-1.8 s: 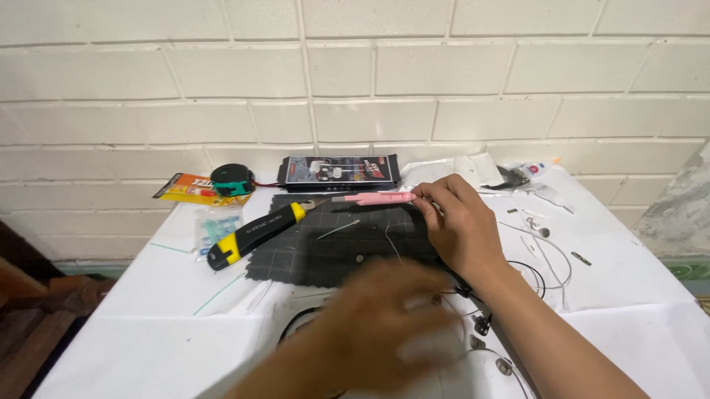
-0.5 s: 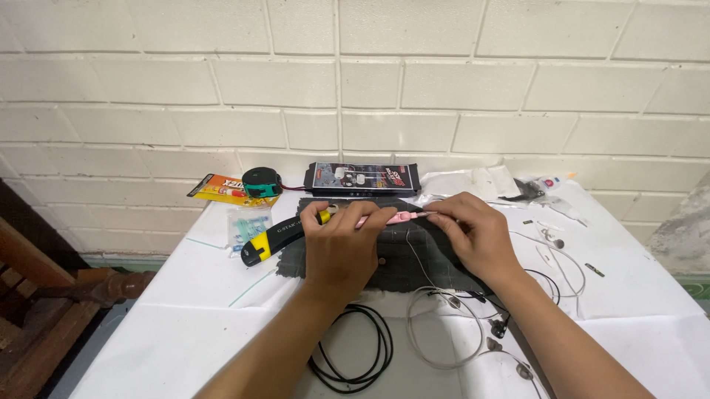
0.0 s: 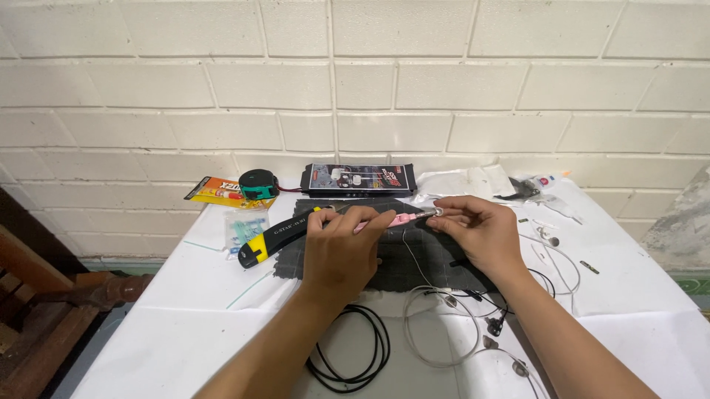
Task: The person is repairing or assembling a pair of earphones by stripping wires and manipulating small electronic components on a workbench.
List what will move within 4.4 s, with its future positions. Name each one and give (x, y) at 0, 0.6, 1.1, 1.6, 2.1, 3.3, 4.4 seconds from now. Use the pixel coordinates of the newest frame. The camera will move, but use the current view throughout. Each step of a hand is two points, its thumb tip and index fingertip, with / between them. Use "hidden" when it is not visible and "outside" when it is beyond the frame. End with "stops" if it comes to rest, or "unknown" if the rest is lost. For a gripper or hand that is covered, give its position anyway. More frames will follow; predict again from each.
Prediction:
white earbud shell: (437, 212) (431, 210) (436, 211) (439, 206) (432, 214) (418, 225) (413, 222)
left hand: (376, 232)/(389, 217) (377, 236)/(391, 219) (381, 240)/(389, 222) (373, 230)/(385, 219) (375, 230)/(389, 219) (387, 237)/(398, 227) (396, 234)/(393, 235)
right hand: (433, 224)/(439, 203) (432, 219)/(431, 200) (437, 213)/(431, 199) (439, 209)/(434, 197) (428, 221)/(426, 206) (418, 232)/(412, 215) (417, 229)/(413, 215)

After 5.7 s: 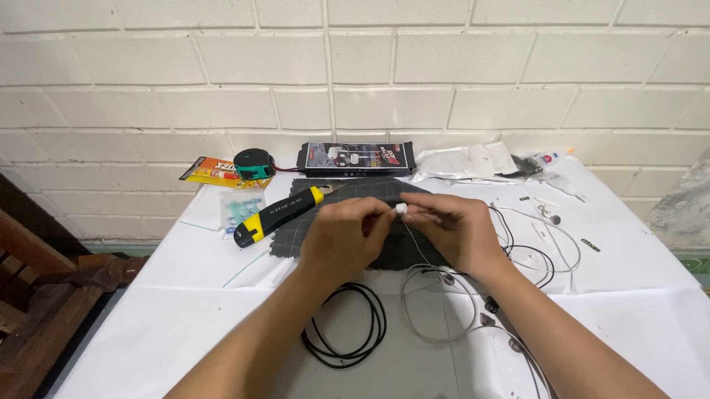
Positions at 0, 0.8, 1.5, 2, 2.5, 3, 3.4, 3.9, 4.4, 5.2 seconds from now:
white earbud shell: (401, 208) (404, 208) (406, 219) (414, 214) (410, 212) (408, 212) (405, 216) (408, 222) (409, 212) (403, 217)
left hand: (387, 214)/(387, 221) (394, 219)/(385, 217) (399, 221)/(390, 220) (402, 221)/(389, 219) (398, 216)/(393, 227) (392, 218)/(391, 229) (390, 218)/(389, 228) (397, 224)/(392, 221) (394, 221)/(390, 219) (391, 217)/(381, 219)
right hand: (409, 221)/(404, 197) (412, 215)/(405, 209) (414, 217)/(410, 211) (422, 221)/(419, 203) (416, 217)/(413, 203) (416, 218)/(409, 203) (419, 229)/(408, 205) (410, 215)/(405, 217) (416, 220)/(411, 191) (408, 217)/(406, 225)

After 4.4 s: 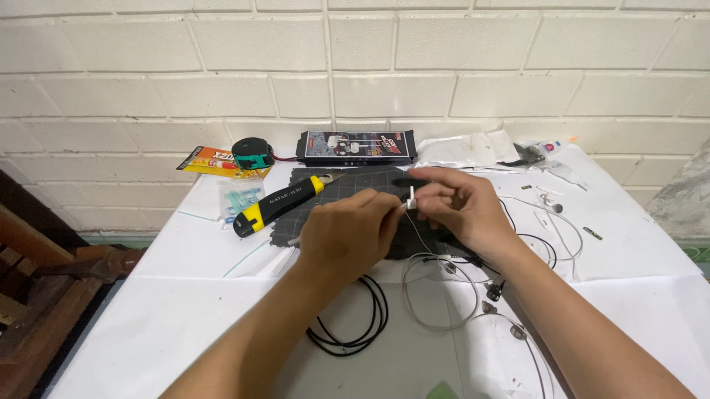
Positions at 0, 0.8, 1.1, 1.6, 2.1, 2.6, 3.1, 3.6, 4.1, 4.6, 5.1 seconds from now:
pink pen-shaped craft knife: hidden hidden (335, 211) (339, 215) (357, 217) (372, 165) (367, 196) (358, 215) stops
white earbud shell: (410, 201) (404, 205) (407, 206) (406, 205) (447, 177) (439, 188) (569, 125) (438, 205) (432, 209) stops
white earphone cable: (439, 292) (439, 292) (439, 292) (439, 292) (439, 292) (439, 292) (439, 292) (439, 292) (439, 292) (435, 248) (437, 191)
left hand: (394, 210)/(391, 207) (391, 205)/(381, 207) (396, 203)/(386, 206) (397, 208)/(386, 210) (348, 160)/(360, 179) (364, 170)/(363, 160) (355, 210)/(374, 207) (407, 244)/(409, 234) (445, 306)/(437, 279) (423, 239)/(427, 236) (393, 193)/(393, 190)
right hand: (417, 208)/(412, 179) (409, 206)/(406, 214) (409, 199)/(408, 222) (411, 209)/(404, 216) (453, 179)/(435, 174) (443, 196)/(440, 180) (579, 122)/(565, 129) (440, 207)/(434, 201) (450, 189)/(448, 187) (440, 254)/(425, 235) (492, 193)/(483, 198)

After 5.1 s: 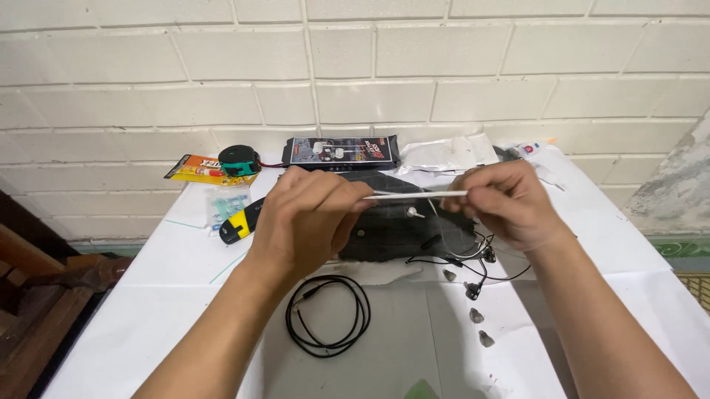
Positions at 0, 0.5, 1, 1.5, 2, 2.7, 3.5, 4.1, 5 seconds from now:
white earphone cable: (413, 196) (429, 202) (395, 166) (376, 166) (368, 179) (352, 238) (353, 235) (349, 236) (343, 242)
left hand: (368, 200)/(367, 197) (361, 209)/(347, 216) (301, 162)/(296, 178) (288, 165)/(290, 181) (309, 201)/(296, 205) (323, 220)/(319, 207) (326, 220)/(318, 210) (325, 219)/(320, 208) (326, 219)/(317, 216)
right hand: (465, 197)/(457, 202) (540, 160)/(537, 202) (519, 170)/(505, 175) (469, 172)/(464, 165) (455, 188)/(452, 173) (436, 211)/(441, 206) (432, 211)/(420, 187) (478, 168)/(482, 153) (522, 193)/(529, 195)

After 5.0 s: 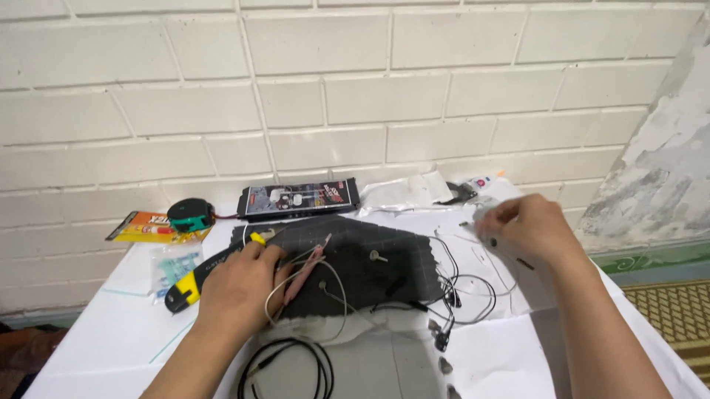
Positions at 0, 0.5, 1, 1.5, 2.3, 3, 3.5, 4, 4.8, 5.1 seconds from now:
white earphone cable: (307, 290) (305, 289) (303, 292) (304, 292) (306, 291) (307, 291) (314, 288) (346, 299) stops
small grey earbud piece: (493, 242) (493, 242) (479, 235) (466, 228) hidden hidden hidden (379, 248) hidden hidden
left hand: (287, 269)/(278, 265) (286, 267)/(279, 261) (287, 267)/(279, 260) (287, 267)/(279, 262) (288, 268)/(281, 260) (289, 267)/(278, 264) (300, 264)/(284, 255) (349, 265)/(349, 248) (346, 272)/(356, 267) (345, 273)/(358, 270)
right hand: (479, 227)/(486, 228) (489, 228)/(486, 231) (478, 260)/(471, 247) (475, 241)/(473, 228) (458, 231)/(438, 228) (470, 226)/(465, 206) (471, 227)/(466, 209) (387, 255)/(393, 232) (366, 281)/(368, 255) (371, 279)/(372, 253)

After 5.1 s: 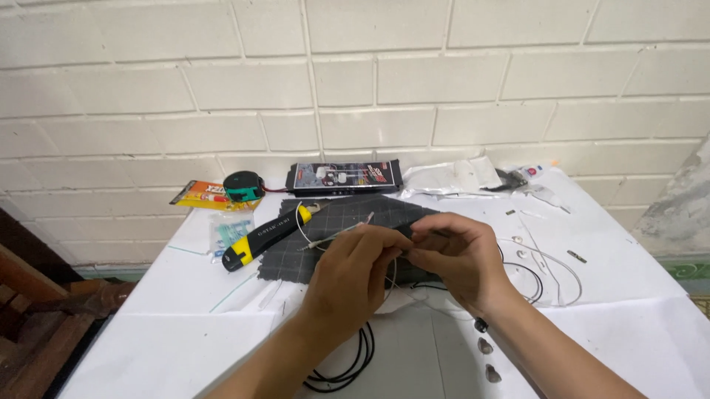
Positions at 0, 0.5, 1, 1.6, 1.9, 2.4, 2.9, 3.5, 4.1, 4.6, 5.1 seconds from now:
pink pen-shaped craft knife: (355, 228) (355, 228) (355, 228) (355, 228) (355, 228) (355, 228) (355, 228) (348, 235) (366, 229) (369, 228) (369, 240)
white earphone cable: (390, 272) (393, 277) (395, 279) (394, 277) (394, 277) (393, 277) (357, 264) (363, 255) (384, 250) stops
small grey earbud piece: hidden hidden hidden (408, 246) (411, 242) (415, 235) (471, 194) (461, 203) (441, 208) (437, 212) (431, 218)
left hand: (390, 249)/(404, 247) (395, 252)/(402, 244) (393, 251)/(400, 247) (394, 247)/(400, 244) (396, 247)/(401, 246) (392, 243)/(398, 236) (312, 220)/(314, 218) (346, 242)/(341, 234) (359, 225)/(357, 214) (359, 226)/(360, 214) (361, 231)/(363, 222)
right hand: (412, 259)/(415, 234) (407, 256)/(413, 231) (396, 267)/(400, 242) (418, 254)/(410, 230) (409, 256)/(406, 239) (424, 237)/(419, 231) (479, 193)/(469, 185) (473, 203)/(464, 191) (451, 212)/(447, 199) (444, 219)/(440, 205) (433, 222)/(431, 211)

